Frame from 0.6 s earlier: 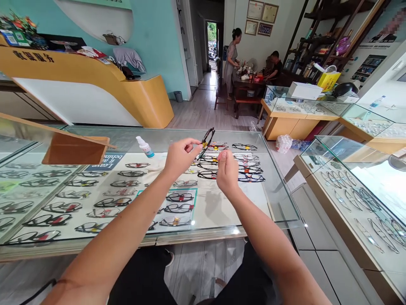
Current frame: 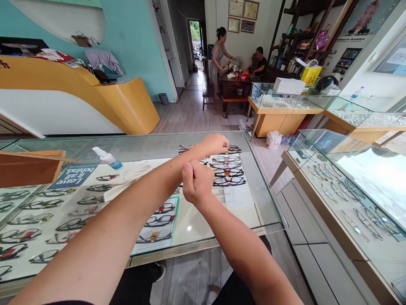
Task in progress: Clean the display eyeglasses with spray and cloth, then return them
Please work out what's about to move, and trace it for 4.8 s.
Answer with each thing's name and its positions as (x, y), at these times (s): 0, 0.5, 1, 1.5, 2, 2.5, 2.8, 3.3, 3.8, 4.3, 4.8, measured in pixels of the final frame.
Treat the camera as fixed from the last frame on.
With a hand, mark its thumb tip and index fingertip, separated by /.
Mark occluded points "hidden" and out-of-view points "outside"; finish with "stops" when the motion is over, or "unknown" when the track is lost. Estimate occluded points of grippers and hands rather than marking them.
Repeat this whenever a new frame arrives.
black-framed eyeglasses with yellow tag: (231, 148) (231, 148) (229, 149) (228, 149) (219, 134) (179, 162) (180, 164) (181, 167) (181, 167) (180, 167) (188, 171)
left hand: (227, 151)/(227, 152) (226, 152)/(227, 153) (226, 150)/(227, 149) (227, 148)/(227, 147) (221, 134)/(219, 135) (169, 163)/(170, 165) (164, 170)/(166, 171) (166, 172)/(168, 171) (165, 169)/(171, 168) (166, 169)/(171, 171) (173, 173)/(177, 173)
right hand: (184, 164)/(190, 178) (181, 163)/(187, 177) (181, 162)/(187, 176) (179, 163)/(186, 176) (188, 157)/(192, 172) (183, 162)/(192, 172) (169, 174)/(175, 175) (169, 174)/(176, 177) (177, 169)/(182, 173) (189, 160)/(196, 153) (181, 172)/(187, 161)

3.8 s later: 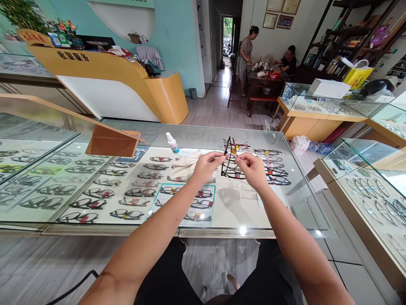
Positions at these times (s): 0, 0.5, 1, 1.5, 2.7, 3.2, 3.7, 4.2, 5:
black-framed eyeglasses with yellow tag: (228, 157) (228, 157) (234, 161) (222, 152) (234, 157) (235, 155) (240, 155) (237, 157) (230, 162)
small white spray bottle: (173, 143) (173, 143) (173, 143) (173, 143) (173, 143) (170, 143) (168, 141) (205, 156) (220, 159)
left hand: (225, 157)/(225, 157) (226, 157)/(226, 159) (232, 162)/(232, 162) (220, 150)/(219, 152) (218, 152)/(221, 154) (170, 138)/(162, 136) (176, 139)/(173, 138) (195, 138)/(208, 159) (219, 152)/(221, 162)
right hand: (236, 158)/(237, 162) (250, 152)/(254, 146) (237, 161)/(240, 152) (242, 158)/(244, 150) (227, 165)/(225, 158) (233, 162)/(228, 163) (238, 158)/(232, 160) (236, 160)/(228, 161) (230, 163)/(221, 169)

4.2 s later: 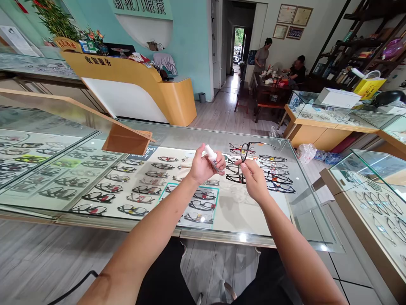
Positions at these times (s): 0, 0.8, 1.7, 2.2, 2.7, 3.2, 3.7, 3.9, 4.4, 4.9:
black-framed eyeglasses with yellow tag: (244, 161) (236, 166) (248, 158) stops
small white spray bottle: (213, 158) (226, 163) (210, 151) (221, 162) (221, 161) (177, 146) stops
cream cleaning cloth: (189, 166) (189, 166) (189, 166) (189, 166) (189, 166) (189, 166) (189, 166) (189, 166) (202, 160) (203, 161)
left hand: (205, 140)/(215, 162) (226, 156)/(227, 165) (212, 146)/(213, 153) (226, 157)/(225, 164) (227, 158)/(226, 164) (183, 144)/(181, 145) (187, 143)/(178, 135) (203, 152)/(205, 151) (205, 160)/(204, 155) (201, 166)/(205, 158)
right hand: (242, 164)/(234, 165) (236, 167)/(227, 172) (249, 159)/(238, 162) stops

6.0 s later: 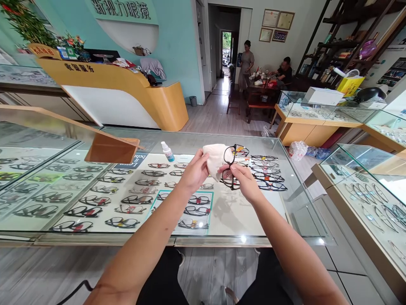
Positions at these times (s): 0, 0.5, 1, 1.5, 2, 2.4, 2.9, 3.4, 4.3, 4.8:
black-framed eyeglasses with yellow tag: (230, 165) (224, 172) (225, 175) (224, 176) (225, 176) (226, 175) (226, 176) (221, 177) (225, 177) (228, 152)
cream cleaning cloth: (214, 158) (216, 160) (216, 165) (213, 168) (209, 168) (213, 167) (214, 168) (207, 171) (208, 170) hidden
left hand: (211, 153)/(209, 155) (217, 158)/(213, 160) (221, 163)/(223, 164) (225, 168)/(220, 170) (219, 161)/(220, 170) (220, 163)/(222, 169) (222, 170)/(222, 173) (215, 156)/(217, 171) (222, 169)/(220, 171) (227, 138)/(223, 147)
right hand: (230, 165)/(220, 172) (223, 173)/(213, 180) (224, 175)/(214, 184) (222, 176)/(215, 185) (224, 173)/(216, 185) (226, 172)/(218, 183) (225, 173)/(218, 185) (220, 176)/(213, 187) (224, 176)/(217, 186) (228, 151)/(220, 168)

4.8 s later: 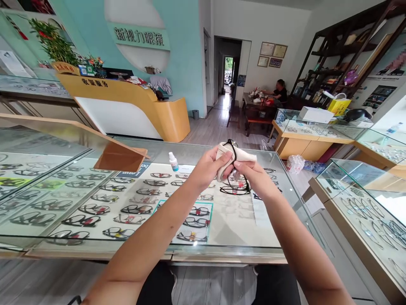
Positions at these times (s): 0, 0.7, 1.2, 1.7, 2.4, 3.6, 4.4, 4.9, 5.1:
black-framed eyeglasses with yellow tag: (233, 164) (240, 146) (233, 142) (225, 141) (231, 138) (244, 127) stops
cream cleaning cloth: (231, 157) (234, 138) (227, 136) (223, 133) (228, 132) (239, 145) stops
left hand: (233, 153)/(229, 160) (236, 131)/(232, 141) (227, 122)/(226, 132) (219, 118)/(222, 129) (219, 120)/(224, 127) (248, 142)/(245, 138) (247, 142)/(246, 132) (243, 139)/(246, 138) (245, 138)/(244, 131)
right hand: (234, 163)/(226, 178) (238, 143)/(231, 157) (232, 138)/(225, 147) (223, 139)/(218, 149) (233, 133)/(225, 141) (246, 126)/(236, 132) (247, 128)/(241, 130) (250, 127)/(244, 128) (247, 128)/(240, 129)

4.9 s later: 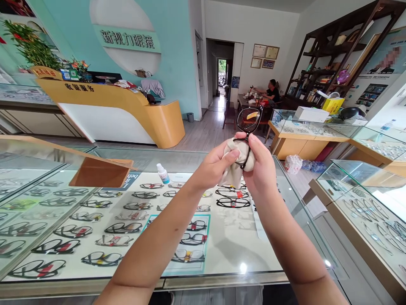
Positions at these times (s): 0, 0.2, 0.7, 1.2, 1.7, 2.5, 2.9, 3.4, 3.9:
black-framed eyeglasses with yellow tag: (246, 136) (244, 136) (243, 136) (240, 137) (244, 136) (240, 136) (249, 134) (246, 135) (263, 128)
left hand: (241, 151)/(244, 147) (244, 149)/(242, 139) (236, 146)/(238, 153) (236, 142)/(238, 141) (247, 155)/(245, 143) (241, 143)/(239, 144) (246, 155)/(245, 153) (240, 142)/(238, 153) (238, 141)/(232, 154)
right hand: (249, 135)/(242, 136) (245, 136)/(237, 137) (245, 134)/(235, 136) (241, 134)/(231, 136) (247, 133)/(236, 135) (242, 136)/(230, 137) (252, 132)/(240, 135) (251, 132)/(239, 136) (269, 124)/(256, 126)

